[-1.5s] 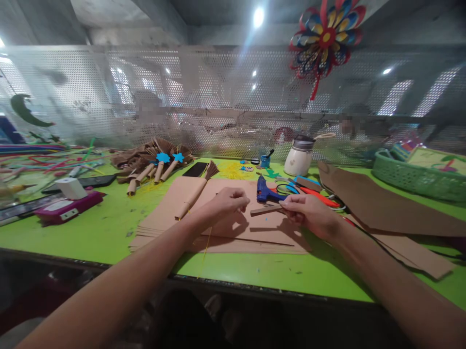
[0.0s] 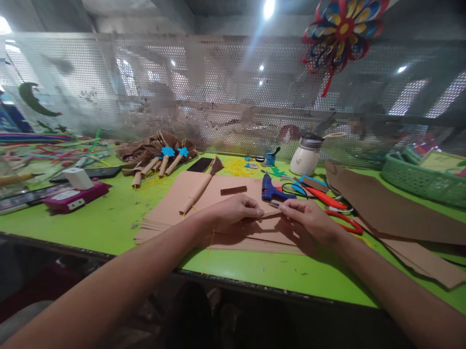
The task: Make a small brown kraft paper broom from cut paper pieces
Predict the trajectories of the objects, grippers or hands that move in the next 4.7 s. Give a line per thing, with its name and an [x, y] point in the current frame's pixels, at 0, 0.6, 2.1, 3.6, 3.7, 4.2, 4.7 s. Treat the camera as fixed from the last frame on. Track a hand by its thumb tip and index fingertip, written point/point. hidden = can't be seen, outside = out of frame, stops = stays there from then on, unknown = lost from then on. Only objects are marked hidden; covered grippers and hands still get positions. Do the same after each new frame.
pleated brown kraft paper piece: [270, 214] [263, 217] [269, 216] [262, 204] [263, 203] [268, 210] [268, 227]
left hand: [267, 217]/[257, 224] [270, 212]/[263, 224] [266, 221]/[266, 225] [270, 205]/[263, 219] [268, 207]/[261, 219] [268, 220]/[264, 228] [264, 227]/[265, 229]
right hand: [281, 208]/[283, 221] [279, 213]/[275, 217] [277, 217]/[275, 216] [271, 221]/[267, 225] [269, 224]/[263, 226] [279, 211]/[273, 211] [273, 228]/[273, 232]

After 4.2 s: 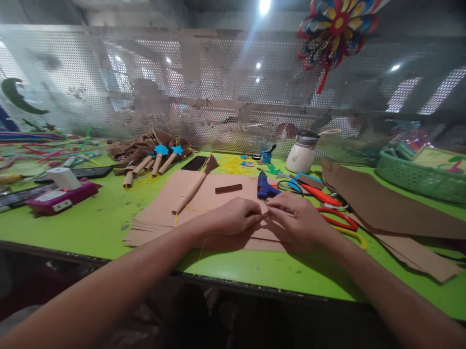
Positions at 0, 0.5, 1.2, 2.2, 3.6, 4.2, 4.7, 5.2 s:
pleated brown kraft paper piece: [263, 208] [263, 226] [262, 226] [264, 228] [261, 222] [252, 220] [255, 219] [265, 209]
left hand: [262, 219]/[258, 226] [259, 226]/[260, 228] [258, 226]/[256, 233] [260, 228]/[257, 232] [245, 222]/[252, 224] [248, 220]/[254, 222] [253, 220]/[256, 223] [263, 209]/[264, 214]
right hand: [274, 209]/[268, 209] [268, 227]/[268, 230] [265, 226]/[267, 233] unknown

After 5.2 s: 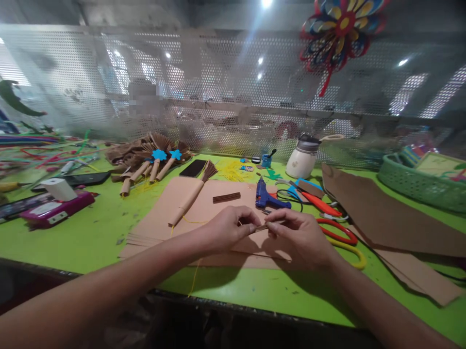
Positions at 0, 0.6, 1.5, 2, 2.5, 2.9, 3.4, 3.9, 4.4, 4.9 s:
pleated brown kraft paper piece: [263, 227] [265, 224] [262, 216] [258, 205] [255, 207] [255, 208] [244, 201] [252, 211] [254, 219] [256, 217]
left hand: [261, 227]/[262, 231] [270, 225]/[265, 234] [255, 215]/[254, 223] [257, 210]/[262, 208] [258, 210]/[260, 210] [258, 208]/[261, 206] [249, 199]/[253, 198] [258, 212]/[262, 218] [260, 219]/[266, 227] [261, 215]/[266, 232]
right hand: [269, 226]/[267, 223] [271, 225]/[266, 216] [275, 221]/[269, 215] [272, 219]/[269, 221] [267, 227]/[263, 230] [266, 236]/[260, 235] [291, 221]/[288, 226] [276, 210]/[274, 217] [263, 207]/[265, 214] [264, 210]/[268, 214]

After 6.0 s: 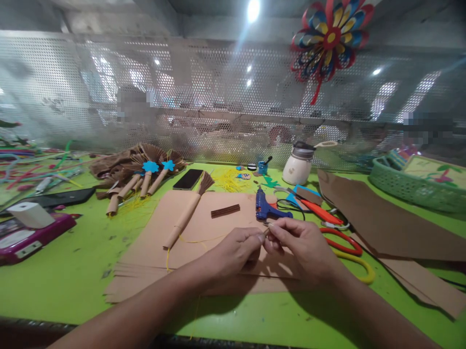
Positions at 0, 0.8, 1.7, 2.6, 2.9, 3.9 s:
left hand: [266, 239]/[271, 258] [272, 243]/[276, 259] [267, 236]/[281, 246] [278, 268]/[282, 265] [272, 249]/[283, 262] [277, 246]/[280, 261]
right hand: [269, 226]/[274, 244] [273, 227]/[276, 240] [276, 221]/[280, 231] [269, 231]/[276, 240] [272, 229]/[279, 239] [274, 227]/[278, 243]

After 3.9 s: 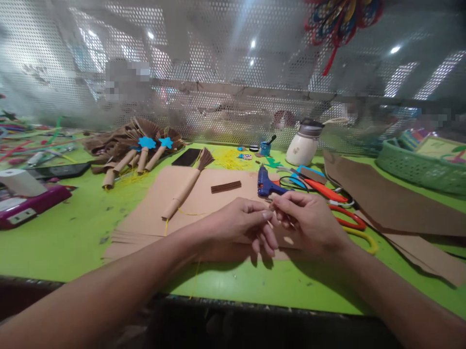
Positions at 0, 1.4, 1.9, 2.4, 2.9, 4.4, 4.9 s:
pleated brown kraft paper piece: [270, 208] [272, 206] [271, 195] [270, 196] [270, 196] [264, 198] [255, 202]
left hand: [278, 214]/[280, 230] [269, 213]/[271, 223] [272, 213]/[266, 220] [269, 204]/[268, 215] [267, 206]/[275, 200] [266, 202]/[263, 204] [256, 189]/[250, 205]
right hand: [275, 196]/[279, 213] [288, 190]/[281, 194] [286, 186]/[282, 195] [281, 188]/[275, 193] [281, 195]/[279, 194] [270, 206]/[273, 213] [265, 211]/[273, 218]

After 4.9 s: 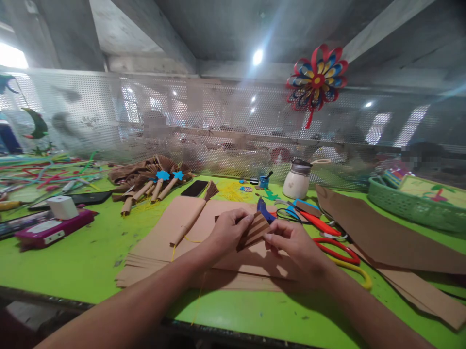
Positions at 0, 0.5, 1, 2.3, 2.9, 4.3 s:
pleated brown kraft paper piece: [256, 229] [256, 228] [256, 227] [259, 221] stops
left hand: [256, 217]/[251, 232] [257, 220]/[256, 223] [257, 219]/[251, 223] [259, 223]/[254, 225] [256, 220]/[250, 223] [254, 217]/[251, 222]
right hand: [264, 237]/[271, 244] [268, 232]/[271, 238] [263, 239]/[264, 244] [270, 223]/[275, 234] [269, 227]/[270, 235] [267, 228]/[269, 236]

